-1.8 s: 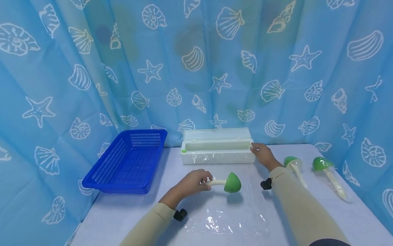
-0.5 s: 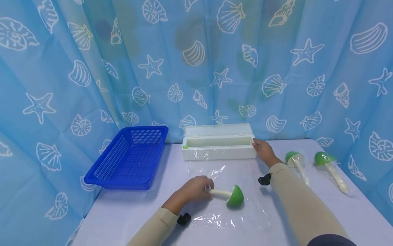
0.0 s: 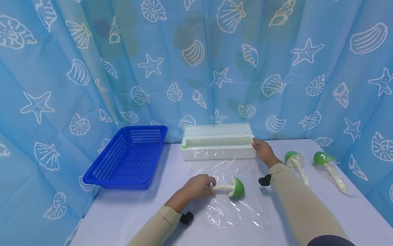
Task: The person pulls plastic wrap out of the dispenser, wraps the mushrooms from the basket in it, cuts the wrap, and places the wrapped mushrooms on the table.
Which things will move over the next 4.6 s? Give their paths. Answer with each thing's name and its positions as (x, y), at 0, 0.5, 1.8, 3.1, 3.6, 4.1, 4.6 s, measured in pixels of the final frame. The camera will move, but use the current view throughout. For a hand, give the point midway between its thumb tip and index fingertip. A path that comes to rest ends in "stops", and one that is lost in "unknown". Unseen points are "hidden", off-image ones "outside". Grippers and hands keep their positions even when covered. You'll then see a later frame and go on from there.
green-capped mushroom with white stem: (230, 188) (230, 189) (228, 188) (228, 188) (228, 188) (226, 180) (227, 184)
sheet of clear plastic wrap: (226, 195) (226, 195) (222, 195) (222, 180) (220, 177) stops
left hand: (218, 188) (216, 188) (191, 218) (191, 180) (193, 170) (195, 176) (199, 184)
right hand: (254, 140) (256, 140) (259, 225) (257, 182) (252, 170) (248, 176) (246, 183)

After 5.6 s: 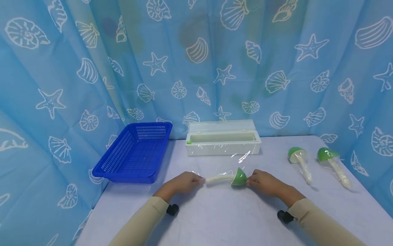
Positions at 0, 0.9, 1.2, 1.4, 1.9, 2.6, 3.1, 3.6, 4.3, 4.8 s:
green-capped mushroom with white stem: (230, 178) (228, 168) (227, 165) (226, 163) (227, 163) (228, 160) (225, 153) stops
sheet of clear plastic wrap: (224, 170) (224, 164) (223, 163) stops
left hand: (206, 179) (202, 170) (202, 169) (201, 169) (202, 165) (204, 165) (201, 167) (194, 157) (198, 141) (200, 144)
right hand: (248, 181) (249, 166) (248, 164) (248, 162) (251, 157) (247, 161) (250, 156) (255, 145) (227, 135) (203, 140)

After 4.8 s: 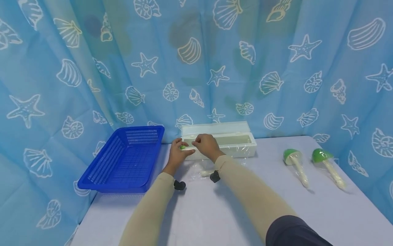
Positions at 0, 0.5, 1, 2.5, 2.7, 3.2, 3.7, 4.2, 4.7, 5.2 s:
green-capped mushroom with white stem: (210, 172) (210, 172) (210, 172) (210, 172) (210, 172) (210, 172) (210, 172) (210, 172) (210, 172) (229, 174)
sheet of clear plastic wrap: (204, 168) (204, 168) (204, 168) (204, 168) (204, 168) (204, 168) (204, 168) (223, 168) (226, 169) (225, 171)
small green slide cutter: (183, 148) hidden hidden (216, 146) (223, 146) (250, 144) hidden hidden hidden (252, 143)
right hand: (197, 143) (189, 146) (188, 147) (215, 142) (223, 142) (249, 140) (251, 140) (243, 146) (239, 144) (229, 153)

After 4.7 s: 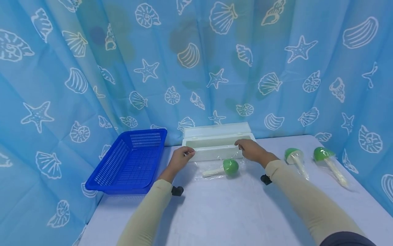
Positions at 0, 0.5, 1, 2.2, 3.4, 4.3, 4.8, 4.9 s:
green-capped mushroom with white stem: (223, 169) (224, 170) (223, 167) (223, 163) (222, 165) (226, 163) (229, 164) (230, 164)
sheet of clear plastic wrap: (217, 163) (215, 164) (216, 167) (220, 163) (222, 164) (226, 163) stops
left hand: (198, 151) (198, 151) (199, 154) (215, 165) (210, 163) (220, 164) stops
right hand: (240, 145) (230, 153) (229, 155) (229, 152) (240, 148) (232, 148) stops

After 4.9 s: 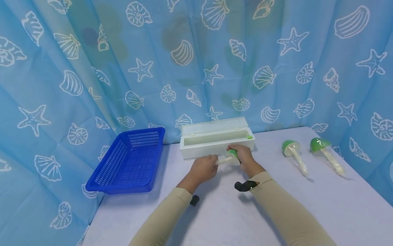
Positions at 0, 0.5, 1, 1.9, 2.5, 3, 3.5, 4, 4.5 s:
left hand: (219, 162) (215, 161) (217, 159) (220, 170) (221, 170) (219, 171) (220, 172) (218, 171) (220, 168)
right hand: (231, 145) (232, 142) (229, 143) (231, 140) (231, 139) (233, 140) (235, 139) (239, 139) (245, 143)

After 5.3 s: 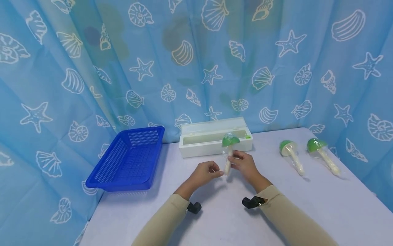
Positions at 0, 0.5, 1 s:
green-capped mushroom with white stem: (230, 152) (248, 152) (272, 157)
sheet of clear plastic wrap: (230, 152) (248, 152) (272, 157)
left hand: (223, 170) (204, 169) (199, 171)
right hand: (231, 153) (251, 151) (273, 154)

